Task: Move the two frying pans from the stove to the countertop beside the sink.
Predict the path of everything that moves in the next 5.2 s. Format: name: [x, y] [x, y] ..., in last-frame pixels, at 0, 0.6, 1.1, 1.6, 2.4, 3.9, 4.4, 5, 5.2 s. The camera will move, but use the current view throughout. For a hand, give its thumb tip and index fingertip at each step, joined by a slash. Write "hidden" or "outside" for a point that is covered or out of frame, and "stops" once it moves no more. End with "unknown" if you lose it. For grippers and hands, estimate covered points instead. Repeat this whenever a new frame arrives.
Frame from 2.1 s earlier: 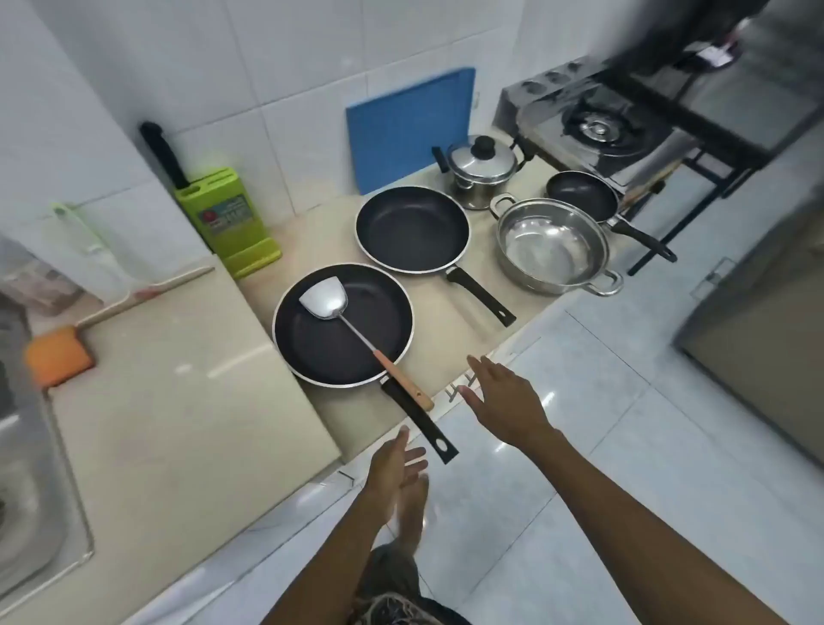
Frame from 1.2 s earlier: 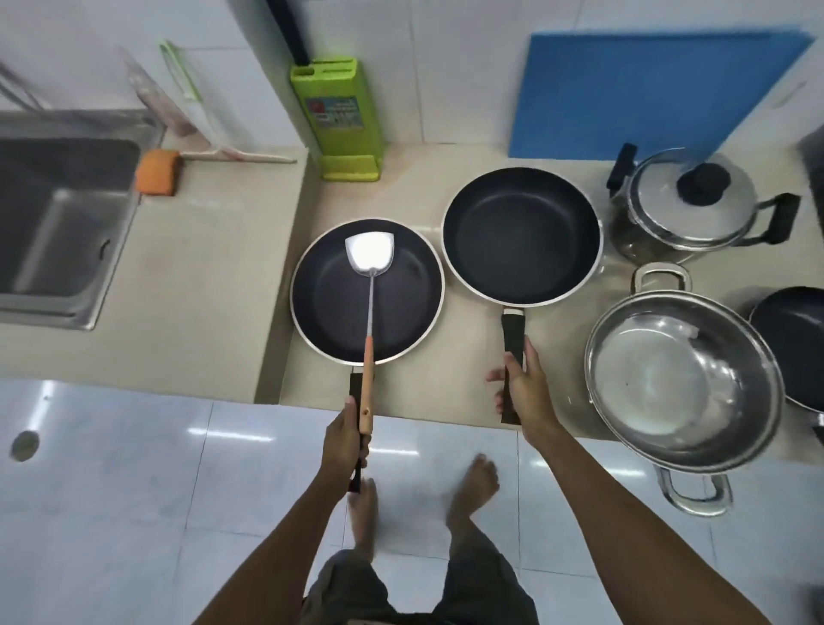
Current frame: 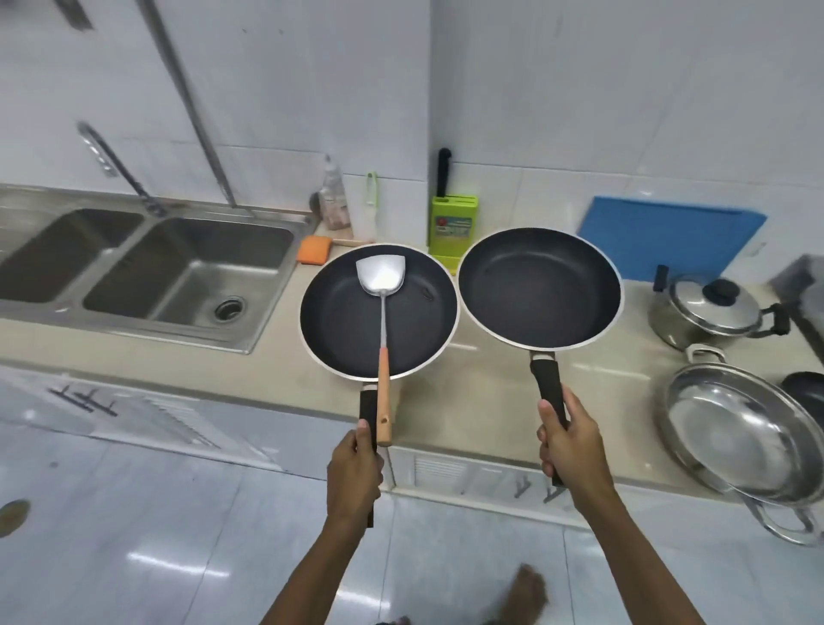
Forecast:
large black frying pan: [380, 312] outside outside outside outside outside outside outside outside
large black frying pan: [539, 289] [227, 278] outside outside outside outside outside outside outside
metal spatula with wooden handle: [384, 339] [5, 394] outside outside outside outside outside outside outside
left hand: [363, 423]/[381, 451] outside/[51, 513] outside outside outside outside outside outside outside
right hand: [543, 403]/[543, 385] [255, 379]/[265, 351] [14, 318]/[10, 298] outside outside outside outside outside outside

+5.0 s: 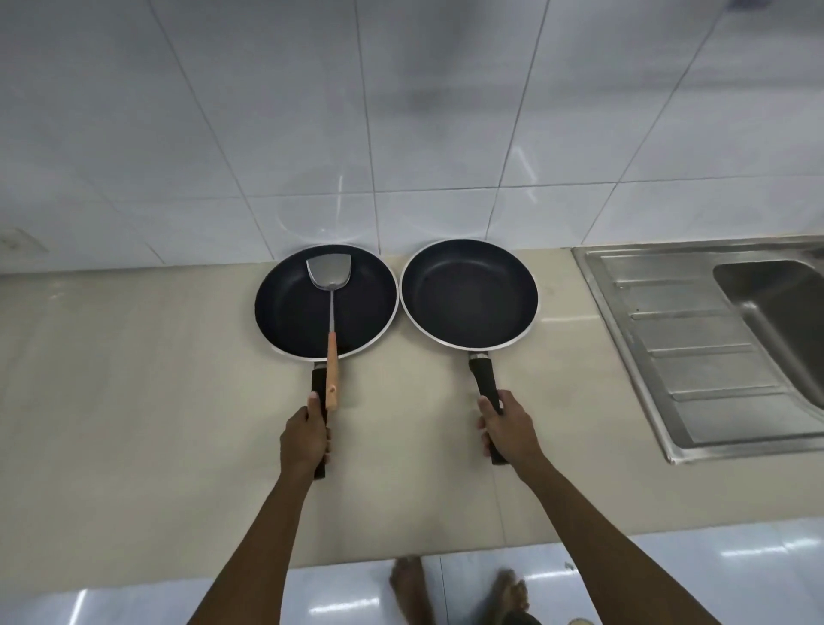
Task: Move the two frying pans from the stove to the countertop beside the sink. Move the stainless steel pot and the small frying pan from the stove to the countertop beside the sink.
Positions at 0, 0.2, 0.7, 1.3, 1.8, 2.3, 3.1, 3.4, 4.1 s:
left hand: [312, 392]/[329, 427] [312, 436]/[332, 479] outside/[567, 624] outside outside outside outside outside outside
right hand: [483, 398]/[484, 405] [488, 435]/[490, 449] outside/[630, 609] outside outside outside outside outside outside

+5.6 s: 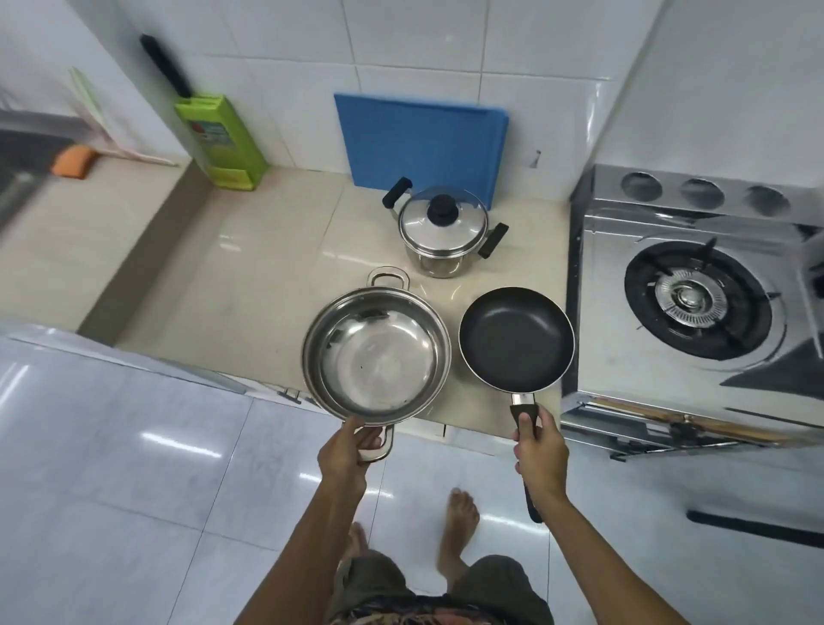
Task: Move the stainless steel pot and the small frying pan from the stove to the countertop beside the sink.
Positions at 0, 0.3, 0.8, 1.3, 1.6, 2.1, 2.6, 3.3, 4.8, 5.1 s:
shallow stainless steel pot: [377, 356] [294, 357] outside outside outside outside outside outside outside outside
small black frying pan: [516, 339] [451, 319] [204, 301] outside outside outside outside outside outside outside
left hand: [374, 420]/[371, 425] [292, 428]/[298, 431] outside/[10, 509] outside outside outside outside outside outside outside
right hand: [525, 416]/[526, 408] [467, 403]/[469, 388] [214, 388]/[219, 368] outside outside outside outside outside outside outside

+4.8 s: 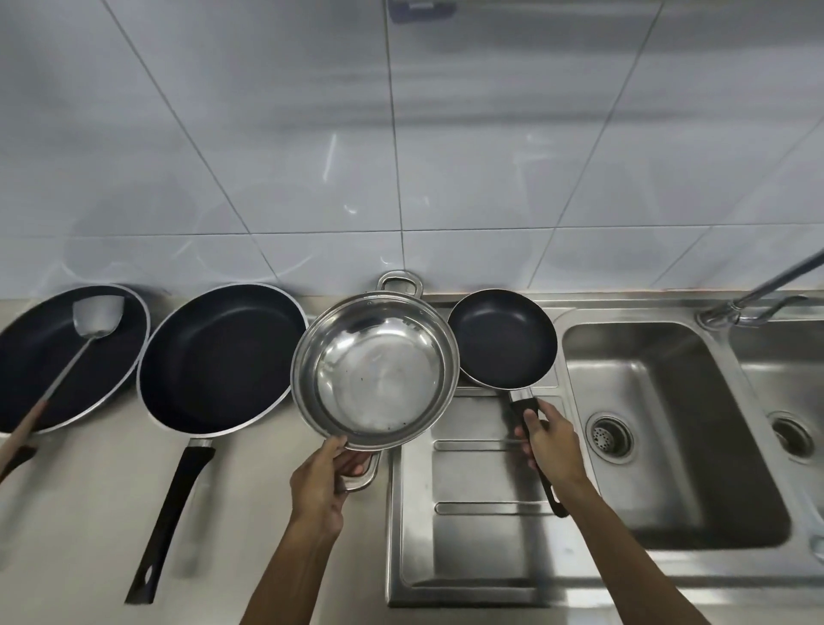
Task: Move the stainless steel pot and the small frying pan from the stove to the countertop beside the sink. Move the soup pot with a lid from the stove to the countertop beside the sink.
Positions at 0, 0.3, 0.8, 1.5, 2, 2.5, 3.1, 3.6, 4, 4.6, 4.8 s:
left hand: [349, 439]/[353, 441] [344, 434]/[350, 436] [346, 460]/[355, 464] [612, 599]/[581, 568] outside outside outside outside outside outside outside
right hand: [529, 412]/[527, 397] [528, 406]/[524, 394] [538, 439]/[534, 432] [661, 589]/[644, 554] outside outside outside outside outside outside outside

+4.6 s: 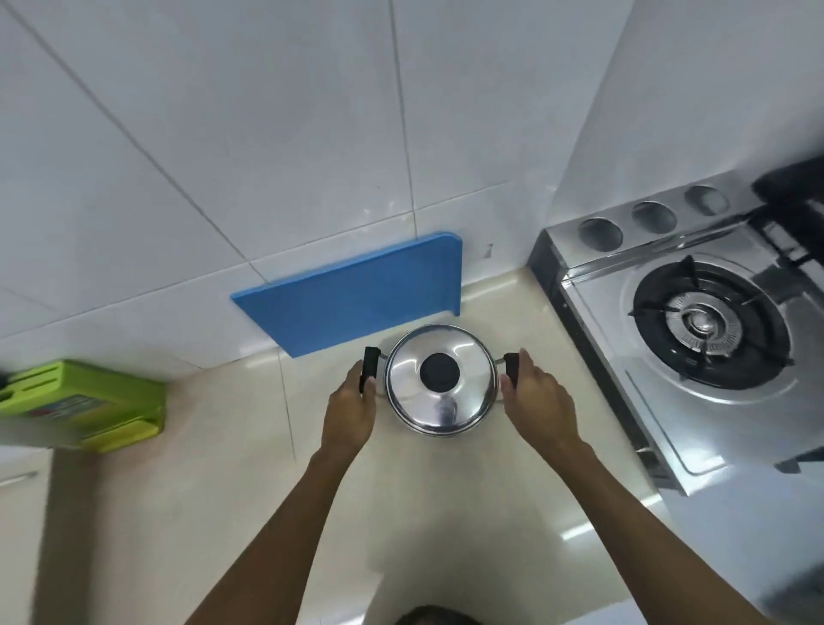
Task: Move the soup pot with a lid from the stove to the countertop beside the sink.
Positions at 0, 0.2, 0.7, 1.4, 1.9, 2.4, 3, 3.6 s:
lidded steel soup pot with black handles: [440, 379] [440, 379] [290, 504] outside outside outside outside outside
left hand: [370, 380]/[363, 365] [370, 377]/[373, 363] [153, 602]/[148, 579] unknown
right hand: [505, 376]/[527, 355] [509, 379]/[525, 356] [352, 476]/[355, 435] outside outside outside outside outside

